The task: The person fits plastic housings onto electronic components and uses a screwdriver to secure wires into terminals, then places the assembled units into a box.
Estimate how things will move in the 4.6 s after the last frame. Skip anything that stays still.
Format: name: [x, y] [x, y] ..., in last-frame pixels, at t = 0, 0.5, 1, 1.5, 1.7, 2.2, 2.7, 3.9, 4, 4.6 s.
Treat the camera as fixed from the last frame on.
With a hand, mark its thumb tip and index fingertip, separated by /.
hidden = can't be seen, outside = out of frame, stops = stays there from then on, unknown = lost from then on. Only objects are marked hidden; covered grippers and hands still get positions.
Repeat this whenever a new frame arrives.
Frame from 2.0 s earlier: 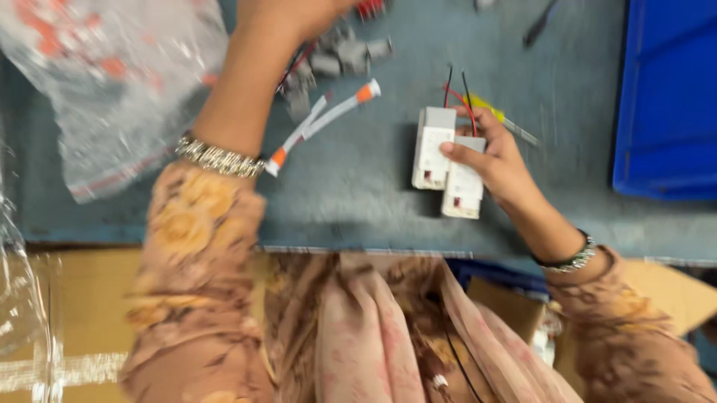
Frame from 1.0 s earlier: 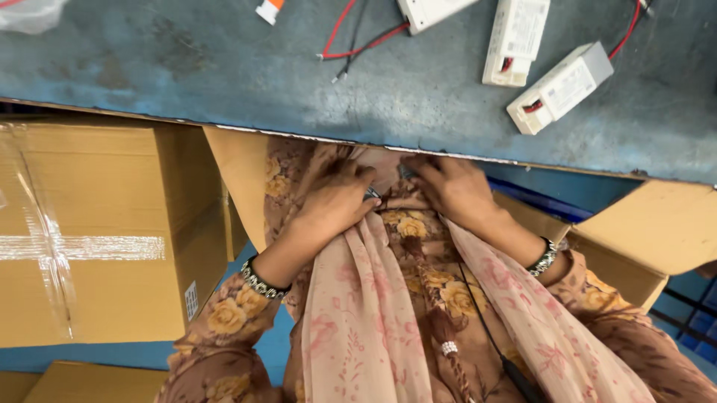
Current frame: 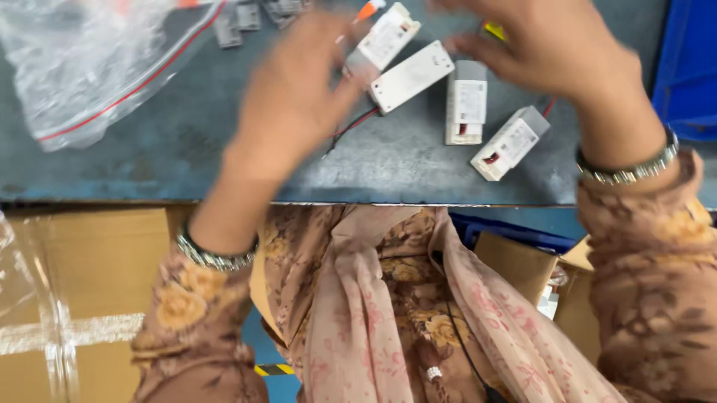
white LED driver with grey cap: [466, 103] [466, 103] [466, 103] [466, 103] [466, 103] [470, 106] [448, 129] [467, 74] [465, 73] [474, 66]
white LED driver with grey cap: [510, 143] [510, 143] [510, 143] [510, 143] [510, 143] [502, 132] [484, 133] [468, 104] [465, 103] [470, 100]
white LED driver with grey cap: [383, 40] [382, 34] [347, 21] [382, 66] [364, 88] [362, 97] [369, 97] [471, 164] [467, 164] [465, 162]
white LED driver with grey cap: [411, 76] [400, 82] [458, 45] [386, 131] [396, 120] [396, 120] [396, 120] [462, 133] [463, 133] [470, 131]
left hand: [365, 64]/[348, 23] [376, 60]/[363, 19] [319, 35]/[331, 14] [365, 76]/[358, 42] [366, 118]/[357, 85] [457, 96]/[481, 71] [369, 99]/[388, 57] [477, 186]/[472, 132] [475, 187]/[464, 126] [415, 108]/[411, 54]
right hand: [470, 52]/[464, 17] [430, 120]/[415, 69] [478, 39]/[444, 31] [400, 119]/[408, 102] [439, 93]/[449, 53] [505, 143]/[509, 121] [519, 141]/[474, 127] [467, 122]/[459, 55] [478, 105]/[488, 40] [545, 97]/[520, 50]

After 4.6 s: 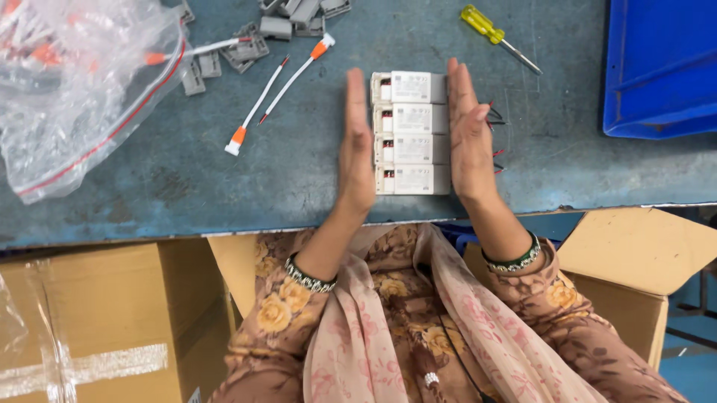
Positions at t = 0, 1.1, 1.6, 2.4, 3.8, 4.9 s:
white LED driver with grey cap: [409, 87] [393, 111] stops
white LED driver with grey cap: [410, 119] [374, 149] stops
white LED driver with grey cap: [411, 179] [373, 204] stops
white LED driver with grey cap: [411, 149] [402, 171] stops
yellow-handled screwdriver: [500, 38] hidden [428, 167] [430, 223] [525, 206] [458, 184]
white cable with orange connector: [258, 103] [251, 90] [333, 190] [375, 230] [286, 230] [298, 215]
left hand: [359, 131]/[356, 76] [262, 86]/[242, 76] [329, 195]/[323, 189] [378, 234]/[379, 229] [375, 199]/[368, 200] [388, 197]/[377, 196]

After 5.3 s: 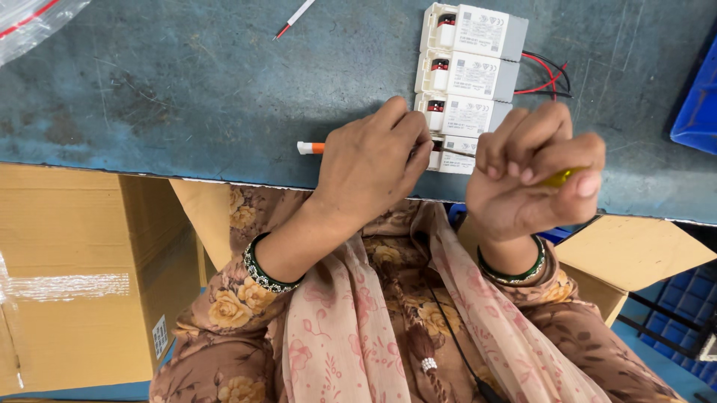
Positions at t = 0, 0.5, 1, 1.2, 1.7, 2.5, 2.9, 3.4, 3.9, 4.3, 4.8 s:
yellow-handled screwdriver: [529, 171] [529, 181] [541, 157] [535, 151] [526, 157] [527, 153] [530, 150] [531, 154] [532, 151] [527, 150] [534, 153]
white cable with orange connector: [322, 148] [322, 149] [316, 141] [314, 144] [309, 180] [305, 183] hidden hidden hidden hidden [406, 207]
left hand: [428, 142]/[415, 138] [427, 148]/[416, 140] [424, 144]/[415, 132] [425, 145]/[415, 136] [428, 140]/[421, 130] [426, 147]/[418, 127] [433, 146]/[424, 141] [434, 151]/[437, 135] [434, 149]/[429, 137] stops
right hand: [599, 178]/[537, 167] [584, 192]/[527, 180] [634, 164]/[554, 157] [629, 153]/[547, 153] [607, 164]/[538, 152] [605, 154]/[544, 142] [610, 153]/[546, 141] [608, 159]/[540, 148] [609, 157]/[541, 144] [594, 151]/[535, 141] [612, 162]/[543, 144]

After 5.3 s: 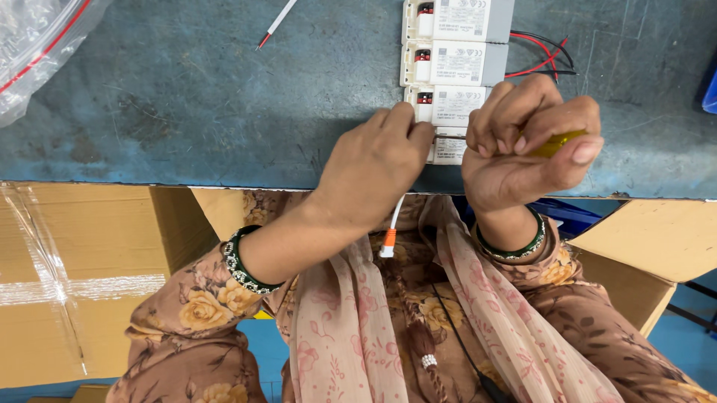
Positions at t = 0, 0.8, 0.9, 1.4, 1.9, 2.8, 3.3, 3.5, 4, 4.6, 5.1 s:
yellow-handled screwdriver: [521, 142] [527, 141] [524, 144] [521, 148] [510, 137] [476, 147] [595, 117] [556, 127] [548, 128] [533, 131] [485, 141]
white cable with orange connector: [398, 208] [399, 162] [399, 162] hidden hidden hidden hidden hidden hidden hidden hidden
left hand: [412, 152]/[415, 141] [417, 176]/[410, 125] [407, 183]/[405, 138] [420, 147]/[406, 141] [411, 139]/[405, 125] [423, 141]/[413, 133] [415, 141]/[405, 131] [414, 140]/[405, 129] [424, 148]/[411, 142] stops
right hand: [602, 147]/[533, 134] [598, 141]/[533, 136] [597, 144]/[531, 137] [599, 151]/[531, 139] [582, 137]/[521, 129] [443, 139]/[447, 124] [572, 121]/[550, 126] [715, 113]/[595, 145] [667, 116]/[581, 115] [676, 125]/[592, 119] [671, 138]/[588, 137]

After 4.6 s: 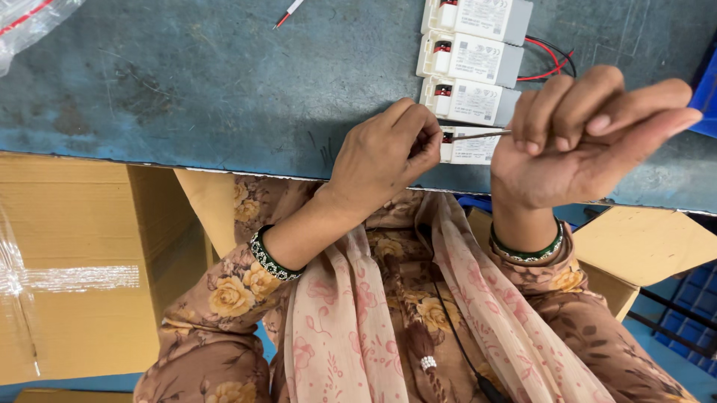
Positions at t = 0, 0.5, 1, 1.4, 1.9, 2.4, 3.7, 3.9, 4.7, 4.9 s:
yellow-handled screwdriver: [549, 129] [500, 136] [487, 137] [486, 139] [487, 139] [484, 142] [480, 144] [489, 134] [633, 79] [618, 83]
white cable with orange connector: hidden hidden hidden [393, 230] [466, 134] hidden [367, 157] [363, 144] stops
white cable with orange connector: [296, 6] [296, 6] [296, 6] [296, 6] [296, 6] [296, 6] [296, 6] [296, 6] outside outside
left hand: [437, 140]/[424, 131] [437, 143]/[426, 133] [440, 153]/[435, 129] [434, 146]/[438, 141] [435, 158]/[433, 137] [425, 157]/[431, 141] [425, 155]/[429, 141] [424, 147]/[431, 135] outside outside
right hand: [690, 129]/[608, 120] [682, 141]/[602, 137] [651, 145]/[579, 139] [640, 146]/[577, 137] [632, 151]/[570, 144] [626, 152]/[565, 147] [616, 156]/[561, 151] [664, 122]/[591, 126] [610, 54]/[608, 87] [586, 54]/[592, 82]

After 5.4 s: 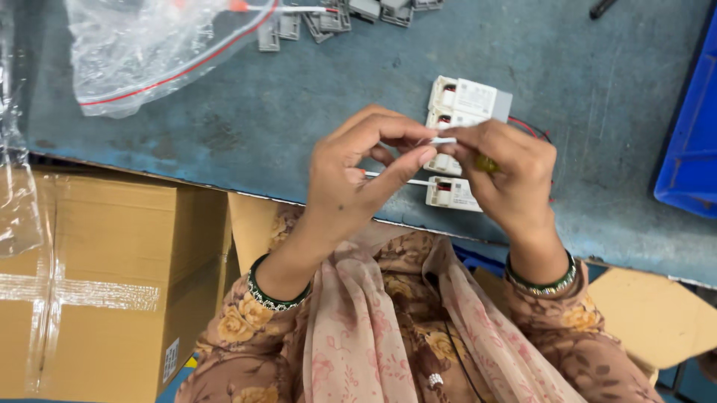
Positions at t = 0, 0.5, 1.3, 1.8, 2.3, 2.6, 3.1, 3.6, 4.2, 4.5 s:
yellow-handled screwdriver: [488, 163] [528, 177] [504, 205] [512, 188] [650, 162] [658, 140] [521, 170] [510, 175] [502, 177] [504, 176]
white cable with orange connector: [437, 141] [451, 167] [443, 182] [423, 188] [399, 183] [440, 164] [376, 182] stops
left hand: [422, 154]/[422, 140] [442, 174]/[443, 162] [434, 178]/[430, 173] [434, 180]/[426, 172] [425, 171]/[417, 167] [460, 161]/[450, 156] [459, 174]/[451, 168] stops
right hand: [449, 145]/[446, 128] [469, 163]/[469, 153] [460, 179]/[468, 176] [462, 175]/[460, 170] [606, 146]/[600, 143] outside/[683, 158] [621, 167]/[588, 187] [611, 180]/[577, 208] stops

